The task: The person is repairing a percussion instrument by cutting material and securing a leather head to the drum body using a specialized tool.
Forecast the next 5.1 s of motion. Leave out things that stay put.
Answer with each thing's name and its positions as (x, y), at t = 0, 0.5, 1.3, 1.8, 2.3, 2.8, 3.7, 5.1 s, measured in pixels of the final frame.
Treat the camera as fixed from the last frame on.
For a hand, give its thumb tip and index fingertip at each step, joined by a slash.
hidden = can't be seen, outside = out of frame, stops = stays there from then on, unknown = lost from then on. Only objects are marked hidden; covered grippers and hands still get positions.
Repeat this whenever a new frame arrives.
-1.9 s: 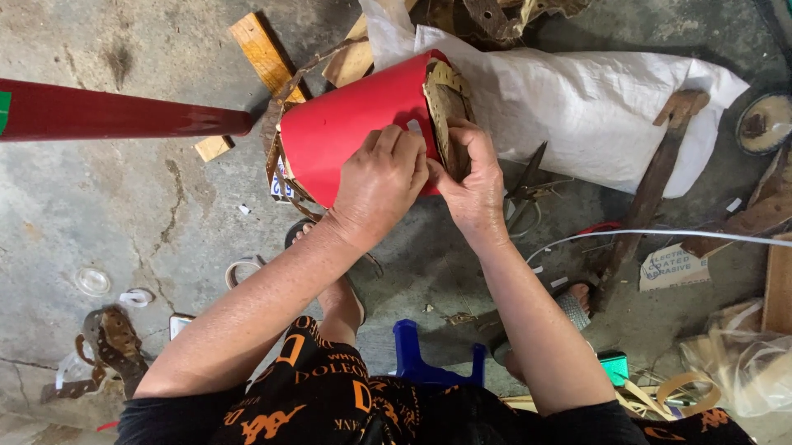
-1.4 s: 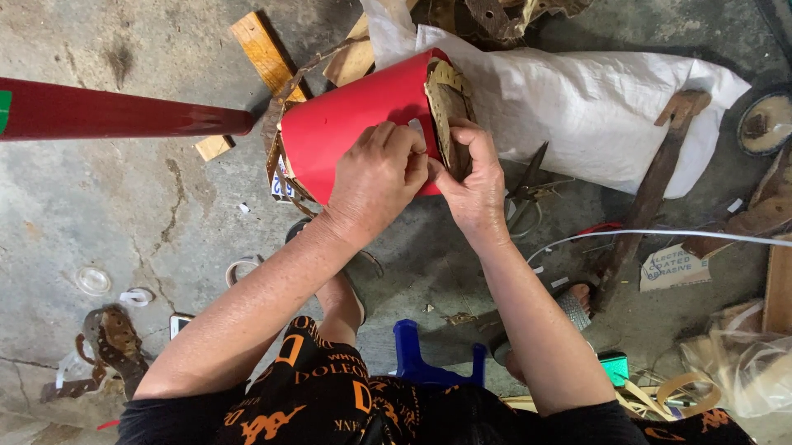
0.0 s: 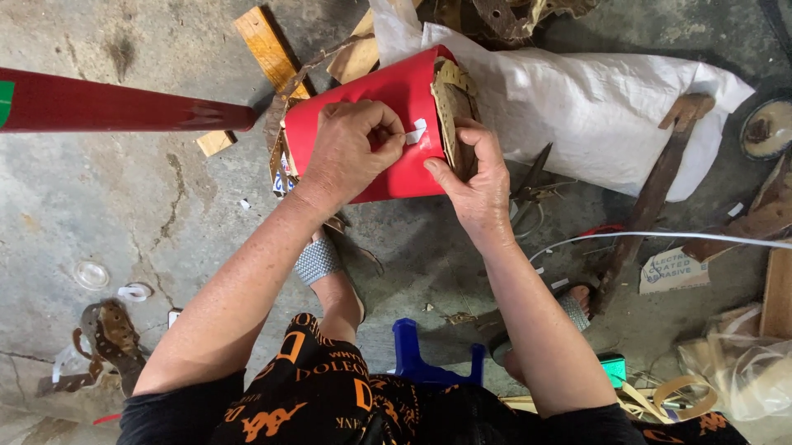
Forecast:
brown perforated leather strip: (278, 103) (278, 103) (266, 135) (225, 142) (329, 69) (338, 56) (366, 58) (375, 63)
small white tape backing: (416, 131) (306, 153) hidden hidden hidden hidden hidden hidden
left hand: (402, 139)/(397, 140) (282, 167)/(281, 161) (274, 184)/(278, 180) (264, 193)/(264, 158) (354, 111)/(349, 56) (347, 54)/outside (399, 97)/(370, 1) (399, 92)/(378, 5)

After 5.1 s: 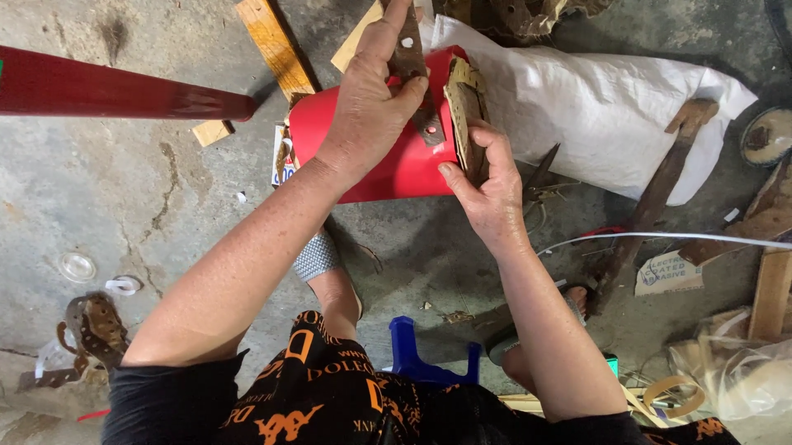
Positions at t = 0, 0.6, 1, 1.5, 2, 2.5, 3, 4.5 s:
brown perforated leather strip: (410, 52) (437, 45) (444, 37) (436, 32) (424, 27) (450, 26) (433, 25) (432, 32)
left hand: (420, 84)/outside (436, 88)/(432, 0) (435, 85)/(458, 21) (438, 117)/(447, 57) (445, 117)/(433, 53) (447, 116)/(445, 56) (434, 112)/(434, 56) (452, 129)/(431, 62)
right hand: (443, 171)/(467, 135) (445, 166)/(450, 128) (447, 166)/(437, 134) (444, 169)/(438, 137) (481, 155)/(511, 112) (481, 145)/(491, 117) stops

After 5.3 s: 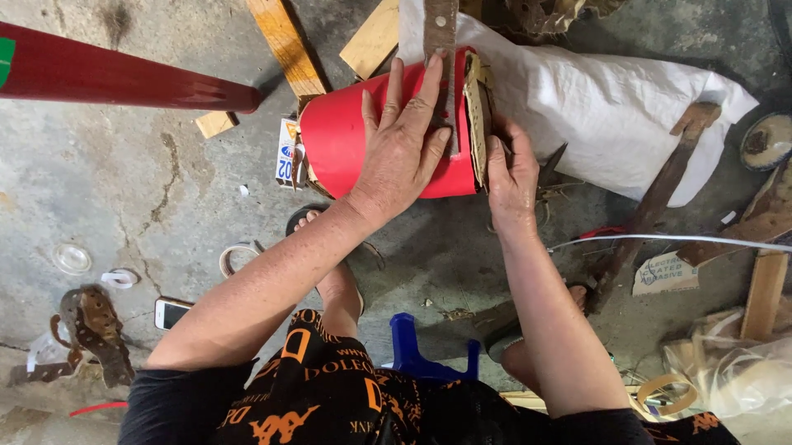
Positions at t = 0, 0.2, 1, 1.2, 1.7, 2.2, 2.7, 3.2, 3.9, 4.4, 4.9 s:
red drum with leather heads: (394, 130) (395, 129) (398, 136) (398, 140) (392, 154) (368, 170) (366, 189) (351, 191) (344, 183) stops
brown perforated leather strip: (441, 31) (441, 33) (448, 35) (446, 39) (414, 48) (321, 60) (312, 68) (278, 67) (297, 37) (349, 32) (284, 29)
left hand: (444, 132)/(436, 66) (455, 136)/(437, 69) (463, 151)/(438, 86) (461, 158)/(437, 94) (433, 182)/(412, 119) (361, 213)/(330, 151) (318, 227)/(305, 170) (336, 254)/(291, 171) (339, 224)/(285, 167) unknown
right hand: (490, 141)/(493, 116) (490, 143)/(493, 118) (508, 160)/(513, 140) (511, 152)/(507, 140) (492, 151)/(491, 145) (434, 174)/(447, 163) (415, 208)/(436, 193) (409, 208)/(430, 188) (387, 29)/outside outside outside

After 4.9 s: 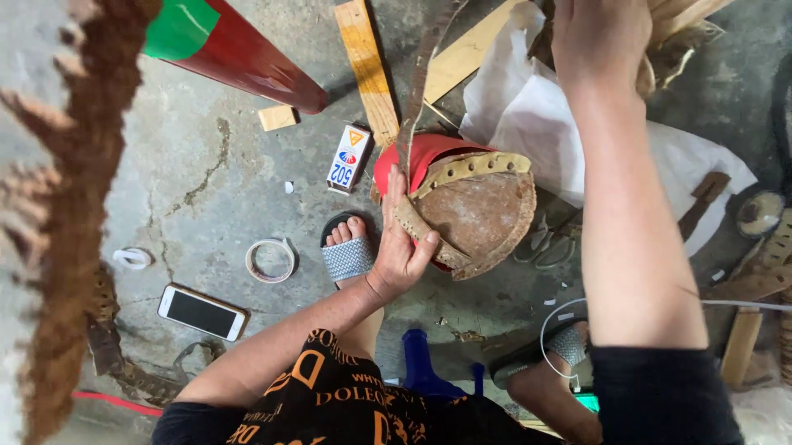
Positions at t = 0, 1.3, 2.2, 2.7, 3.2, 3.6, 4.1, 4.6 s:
red drum with leather heads: (457, 199) (469, 215) (469, 218) (464, 226) (471, 217) (473, 210) (478, 211) (479, 215)
brown perforated leather strip: (428, 47) (526, 259) (469, 305) (431, 307) (448, 170) (452, 164) (457, 164) (459, 169)
left hand: (440, 236)/(402, 173) (441, 229)/(412, 179) (438, 230)/(414, 178) (443, 228)/(417, 177) (427, 221)/(425, 173) (414, 225)/(429, 184) (429, 224)/(436, 193) (428, 228)/(434, 200)
right hand: outside (501, 286)/(505, 282) (474, 309)/(475, 293) (449, 305)/(450, 296) (438, 279)/(442, 278) (438, 267)/(442, 259) (439, 261)/(429, 249) (439, 264)/(443, 239)

